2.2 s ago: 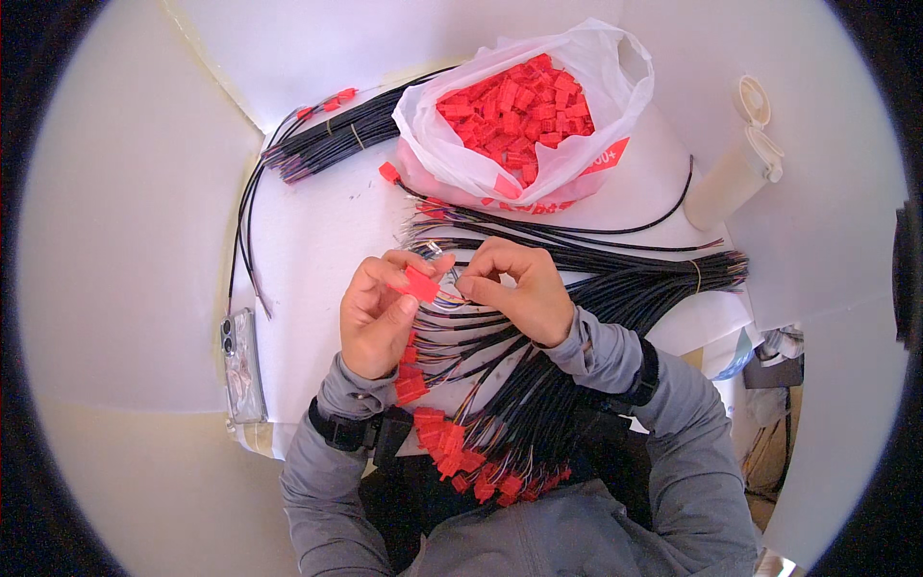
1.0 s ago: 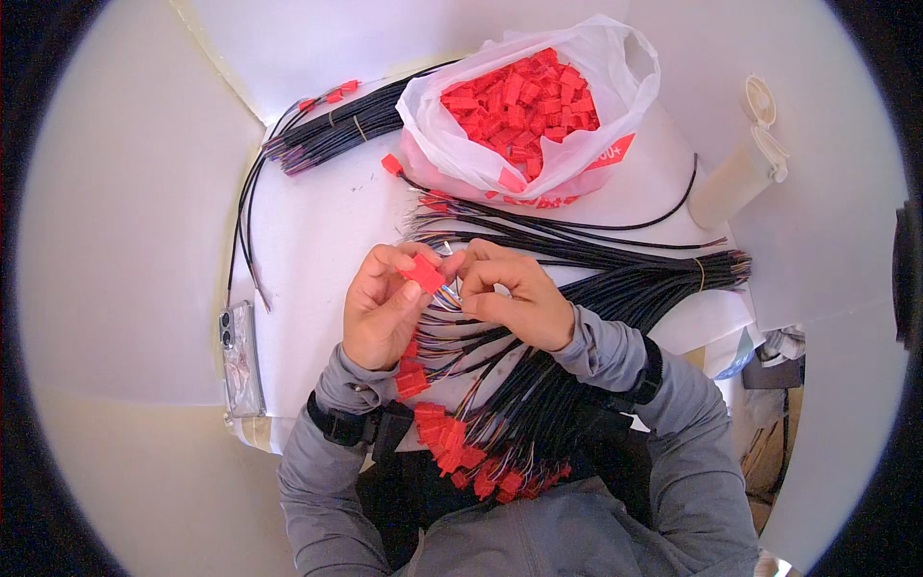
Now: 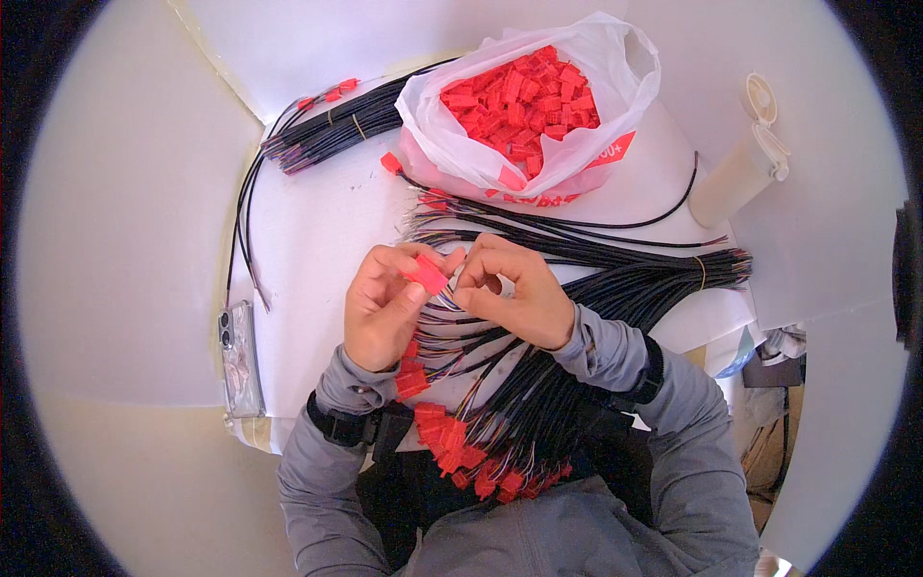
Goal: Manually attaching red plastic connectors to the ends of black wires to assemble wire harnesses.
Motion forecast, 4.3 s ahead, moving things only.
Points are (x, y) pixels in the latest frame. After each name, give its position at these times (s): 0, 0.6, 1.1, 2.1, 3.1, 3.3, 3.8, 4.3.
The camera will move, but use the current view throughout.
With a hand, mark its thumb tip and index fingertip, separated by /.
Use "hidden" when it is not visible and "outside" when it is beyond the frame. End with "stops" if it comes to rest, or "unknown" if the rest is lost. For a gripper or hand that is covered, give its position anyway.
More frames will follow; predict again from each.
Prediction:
right hand: (461, 297)/(467, 293) (465, 297)/(471, 297) (465, 285)/(467, 286) (475, 298)/(483, 303) (471, 303)/(477, 307) (470, 301)/(478, 305) (473, 289)/(480, 274) (477, 294)/(484, 283)

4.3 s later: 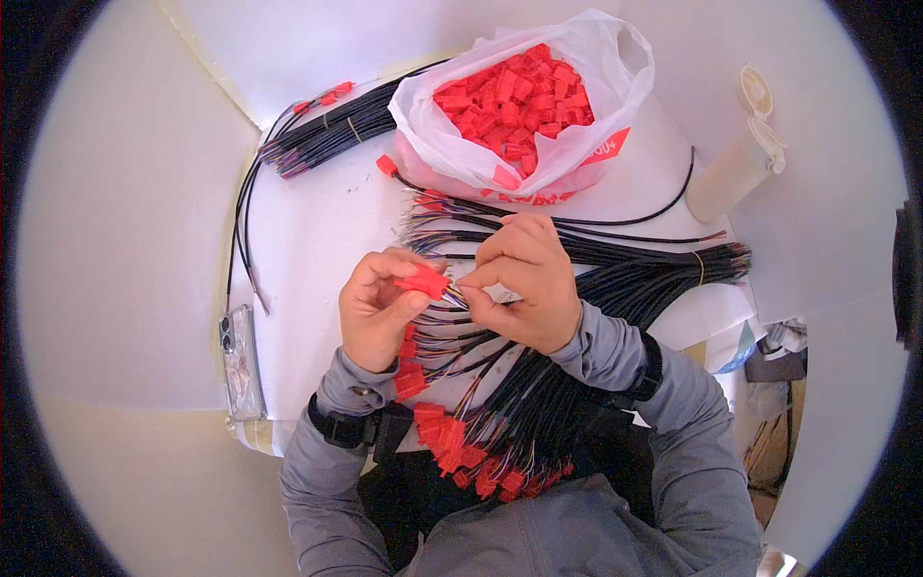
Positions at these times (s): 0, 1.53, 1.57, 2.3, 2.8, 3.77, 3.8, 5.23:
red plastic connector: (425, 283) (395, 302) (394, 301) (398, 317) stops
black cable with colored wire ends: (456, 297) (442, 306) (441, 305) (513, 289) stops
cream flip-top bottle: (734, 173) (734, 173) (734, 173) (734, 173) (721, 168) outside hidden hidden
left hand: (427, 297)/(412, 269) (385, 262)/(405, 281) (381, 256)/(404, 280) (367, 241)/(399, 266) (351, 223)/(384, 245) (345, 224)/(376, 240) (341, 225)/(372, 239) (351, 214)/(384, 236)
right hand: (473, 294)/(480, 283) (466, 289)/(484, 298) (464, 294)/(485, 301) (689, 233)/(705, 205) (704, 162)/(736, 146) unknown

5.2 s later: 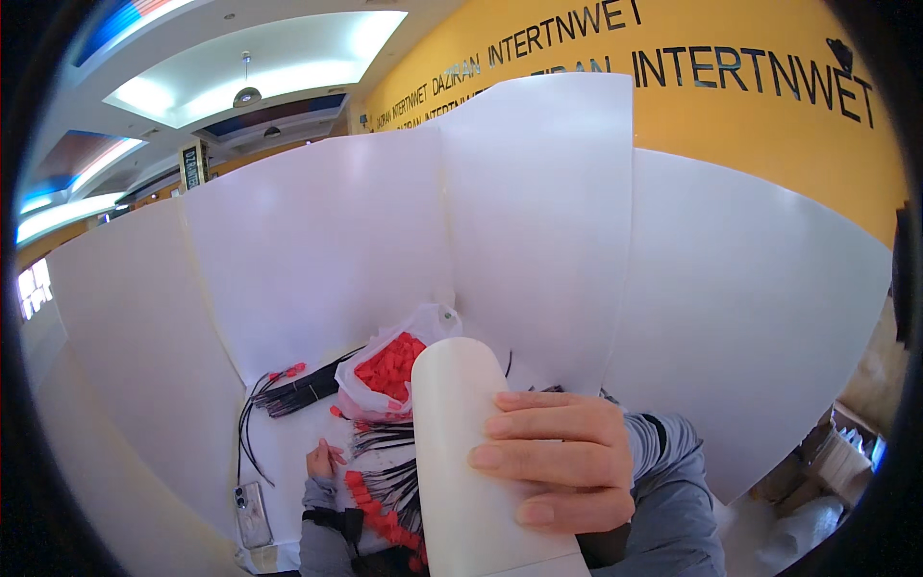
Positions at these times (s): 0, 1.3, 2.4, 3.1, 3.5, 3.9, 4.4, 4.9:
cream flip-top bottle: (476, 462) hidden (482, 480) (517, 350) (523, 354) (528, 351) (519, 354) (519, 354)

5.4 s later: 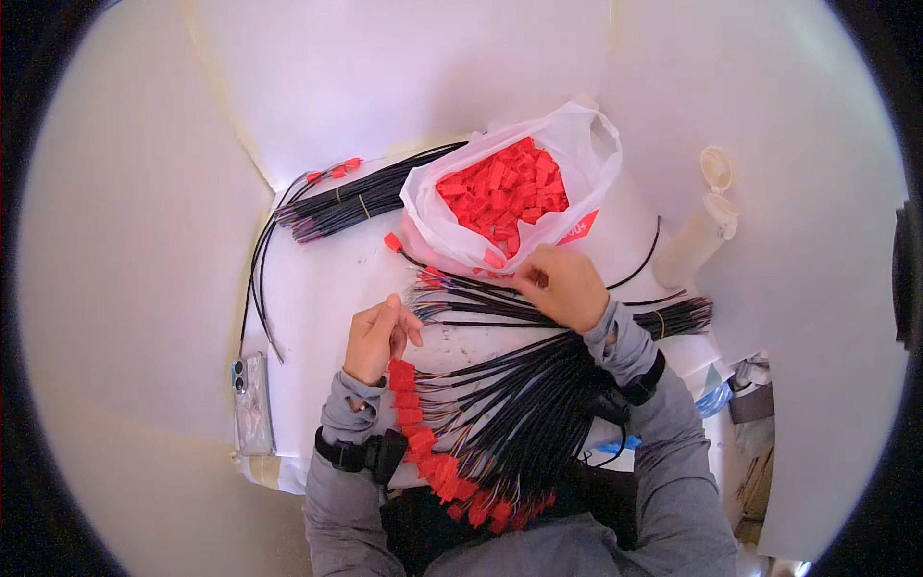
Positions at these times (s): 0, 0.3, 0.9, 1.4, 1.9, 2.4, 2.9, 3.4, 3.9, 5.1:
red plastic connector: hidden hidden (498, 223) (468, 335) (459, 358) (346, 292) (417, 356) (400, 340) (412, 349) (414, 349)
black cable with colored wire ends: (476, 325) (476, 325) (476, 325) (476, 325) (476, 325) (476, 325) (474, 305) (480, 332) (466, 342) (466, 343)
left hand: (389, 294)/(415, 326) (394, 297)/(419, 330) (413, 317)/(431, 337) (456, 363)/(463, 324) (458, 363)/(461, 338) (327, 299)/(346, 272) (440, 355)/(447, 363) (426, 333)/(432, 329) (439, 346)/(444, 342) (447, 350)/(448, 338)
right hand: (522, 285)/(527, 282) (514, 231)/(513, 229) (500, 242)/(501, 220) (476, 352)/(462, 331) (475, 357)/(462, 345) (504, 325)/(507, 319) (501, 312)/(503, 307) (490, 344)/(494, 332) (467, 349)/(467, 344) (469, 347)/(468, 341)

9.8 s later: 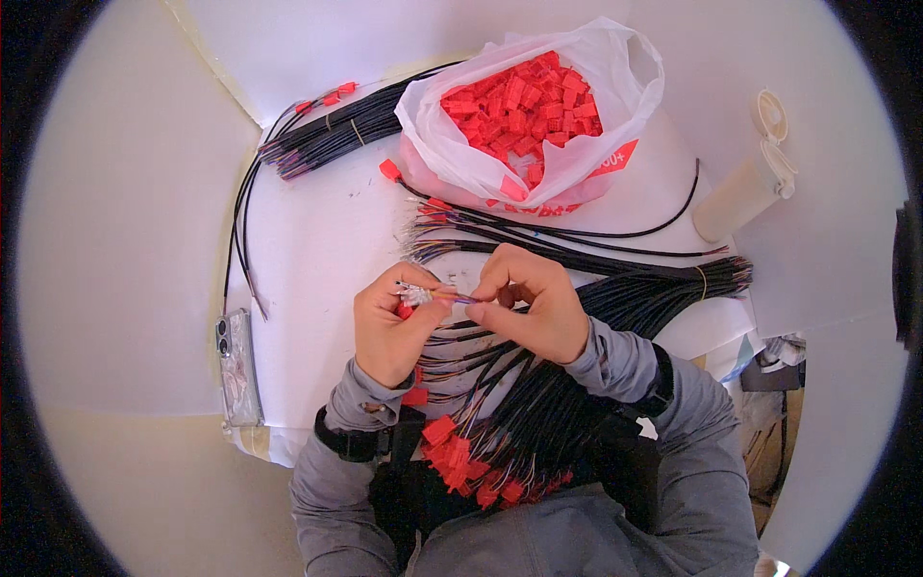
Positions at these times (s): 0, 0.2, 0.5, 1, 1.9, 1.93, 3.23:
red plastic connector: (405, 310) (407, 313) (406, 313) (406, 301) (375, 290) (367, 292) (391, 292)
black cable with colored wire ends: (469, 300) (470, 286) (464, 295) (451, 285) (434, 296) (434, 293) (450, 288)
left hand: (448, 295)/(440, 294) (451, 301)/(444, 297) (448, 295)/(446, 287) (448, 288)/(447, 281) (411, 271)/(410, 247) (400, 268)/(397, 244) (428, 277)/(428, 274)
right hand: (475, 312)/(483, 297) (479, 288)/(482, 290) (473, 301)/(475, 293) (461, 305)/(464, 287) (455, 310)/(454, 308) (456, 305)/(455, 304) (471, 274)/(479, 268)

